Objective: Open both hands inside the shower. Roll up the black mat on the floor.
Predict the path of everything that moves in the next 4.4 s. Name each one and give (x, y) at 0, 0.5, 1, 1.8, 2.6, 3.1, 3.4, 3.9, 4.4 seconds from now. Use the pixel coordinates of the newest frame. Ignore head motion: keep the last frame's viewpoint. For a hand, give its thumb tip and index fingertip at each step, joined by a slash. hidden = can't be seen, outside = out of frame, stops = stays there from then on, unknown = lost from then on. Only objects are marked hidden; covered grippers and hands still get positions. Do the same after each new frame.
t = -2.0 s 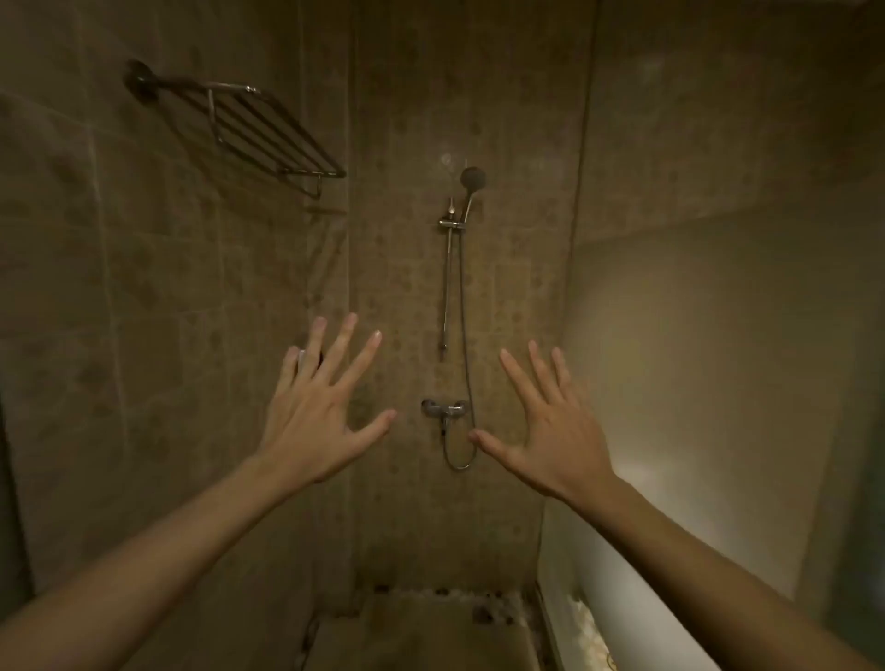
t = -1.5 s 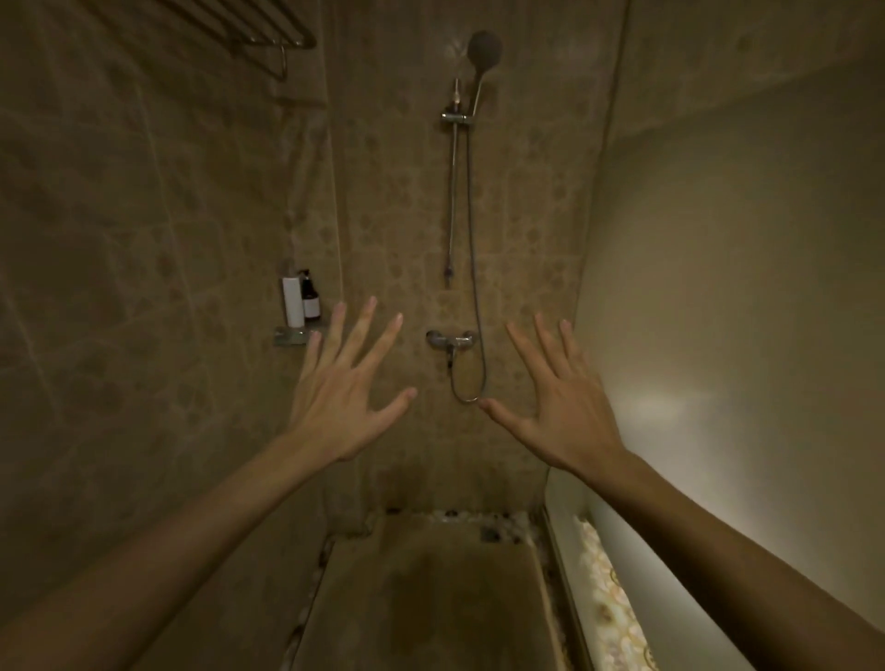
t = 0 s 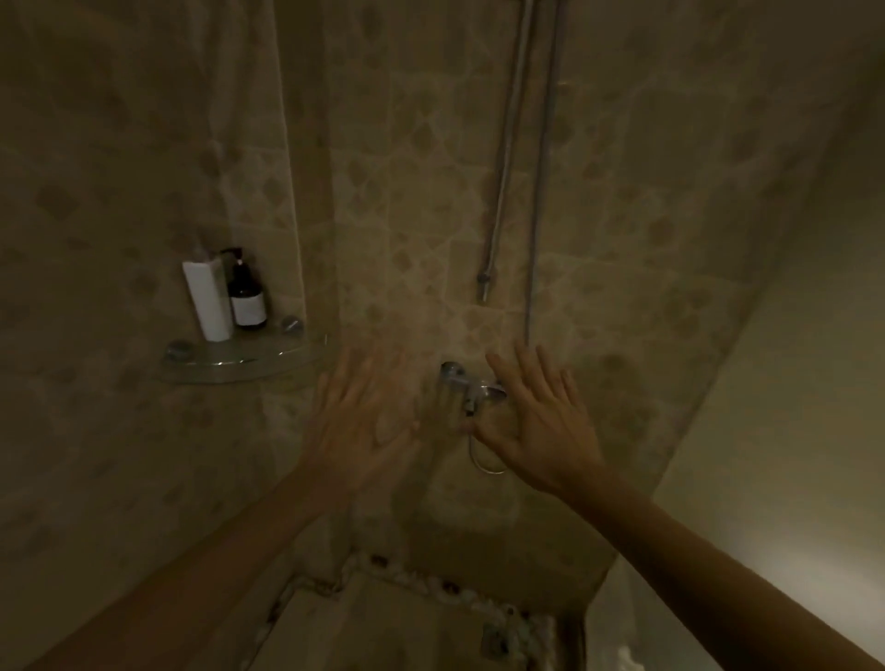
left hand: (415, 420)/(393, 357) (270, 399)/(238, 360) (44, 552)/outside outside outside outside outside outside outside
right hand: (471, 412)/(495, 346) (292, 347)/(320, 319) (42, 532)/outside outside outside outside outside outside outside

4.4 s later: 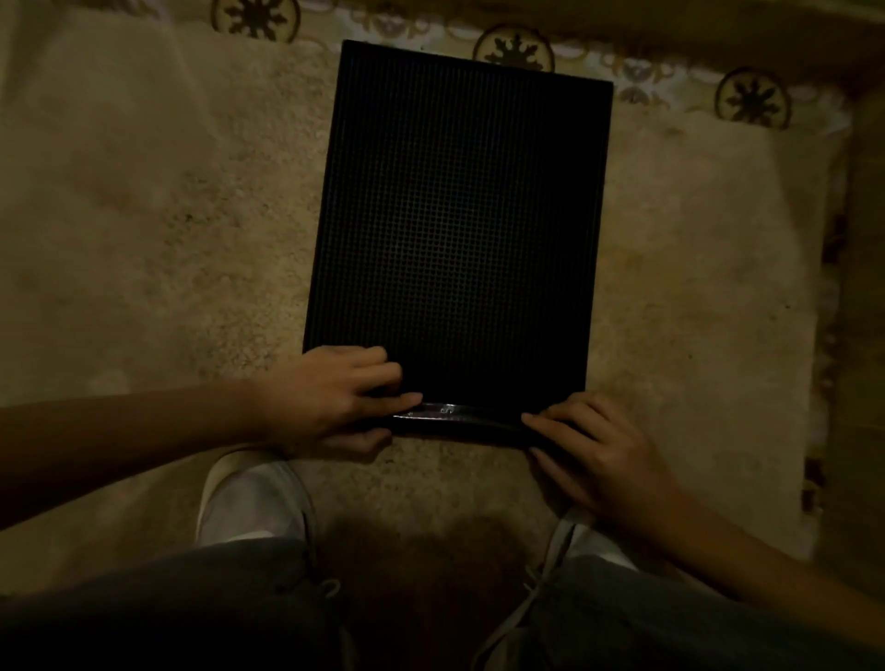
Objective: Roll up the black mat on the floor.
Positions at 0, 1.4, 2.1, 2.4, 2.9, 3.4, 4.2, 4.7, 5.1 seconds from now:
black rubber mat: (459, 242) (458, 227) (459, 214) (460, 209) (461, 203) (464, 191) (468, 174) (473, 156) (475, 145)
left hand: (392, 429)/(421, 387) (417, 366)/(438, 340) (439, 333)/(415, 314) (450, 286)/(424, 290) (450, 269)/(418, 263) (446, 236)/(419, 235) (462, 225)/(429, 190) (468, 150)/(445, 146) (479, 124)/(451, 113)
right hand: (540, 443)/(533, 413) (560, 382)/(545, 351) (493, 337)/(493, 317) (476, 294)/(494, 289) (482, 262)/(497, 264) (502, 206)/(516, 251) (509, 172)/(523, 194) (514, 127)/(526, 155) (507, 113)/(526, 120)

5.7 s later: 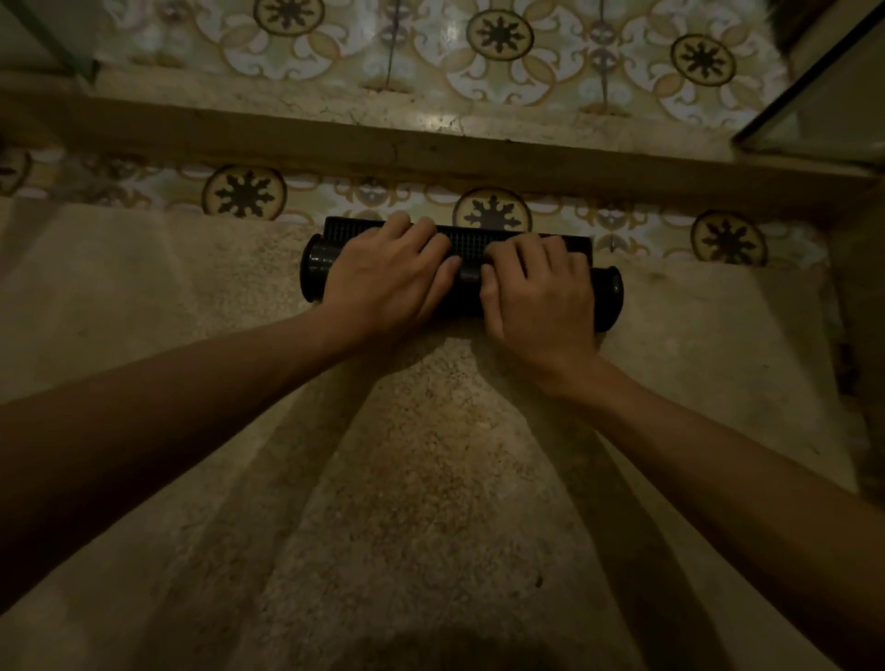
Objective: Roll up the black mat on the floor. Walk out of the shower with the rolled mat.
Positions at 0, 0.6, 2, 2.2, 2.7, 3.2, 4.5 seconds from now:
black rubber mat: (463, 277) (463, 244) (474, 73) hidden hidden hidden hidden
left hand: (454, 258)/(427, 256) (464, 282)/(440, 205) (371, 134)/outside unknown
right hand: (494, 262)/(503, 259) (464, 232)/(489, 214) (539, 168)/outside unknown

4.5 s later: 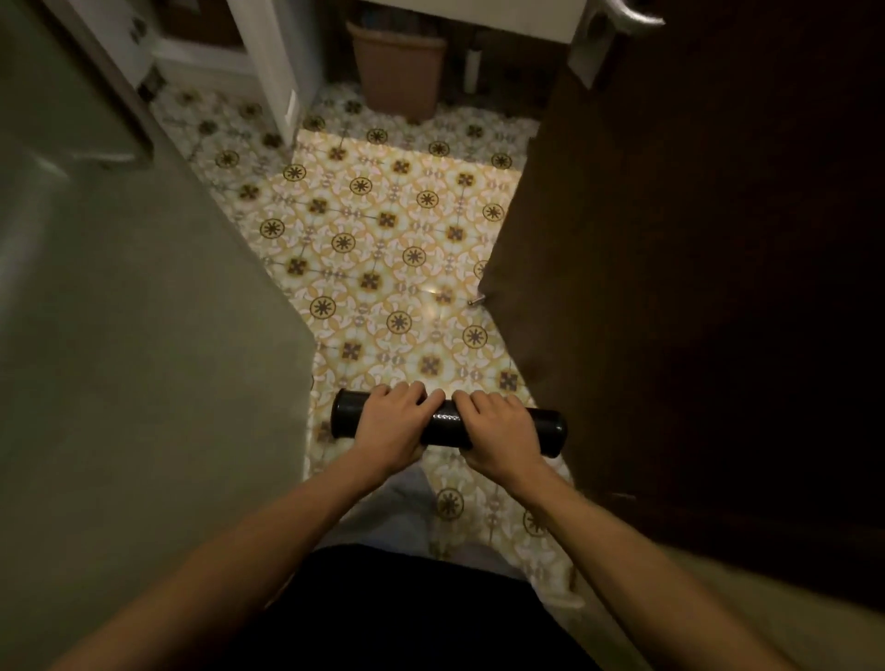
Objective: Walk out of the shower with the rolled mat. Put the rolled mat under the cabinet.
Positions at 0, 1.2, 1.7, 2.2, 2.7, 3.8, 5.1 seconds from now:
black rubber mat: (447, 423) (306, 90) (187, 12) outside outside (200, 54) (194, 43)
left hand: (414, 455)/(427, 408) (295, 116)/(286, 92) (183, 35)/(169, 14) outside outside (185, 66)/(190, 51) (173, 47)/(184, 31)
right hand: (474, 454)/(465, 411) (331, 94)/(311, 78) (205, 11)/(193, 4) outside outside (203, 60)/(205, 48) (217, 54)/(198, 29)

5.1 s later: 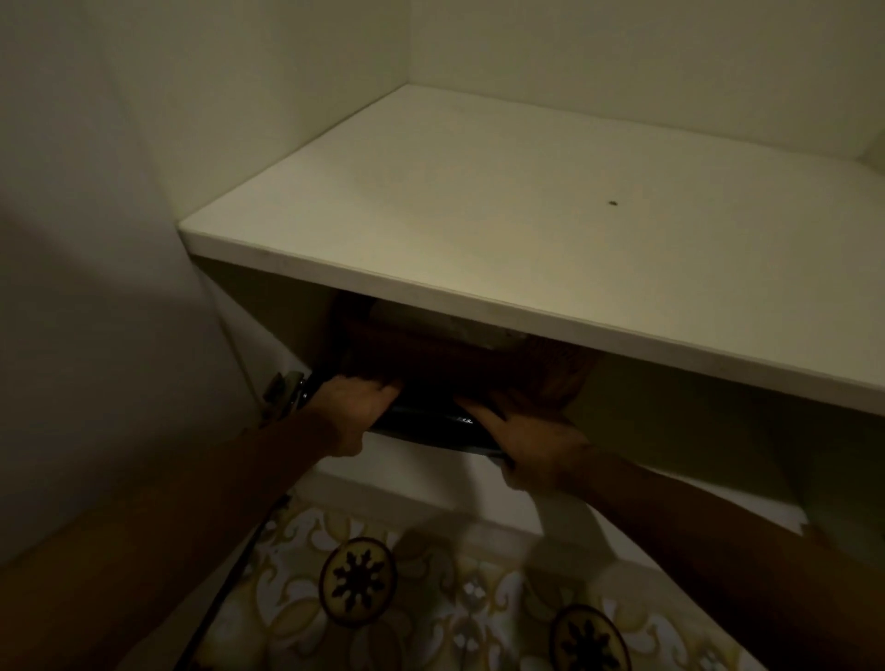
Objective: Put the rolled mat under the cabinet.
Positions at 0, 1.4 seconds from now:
black rubber mat: (426, 419) (438, 434)
left hand: (357, 428)/(398, 377) (396, 469)/(432, 379)
right hand: (494, 456)/(459, 386) (476, 483)/(465, 391)

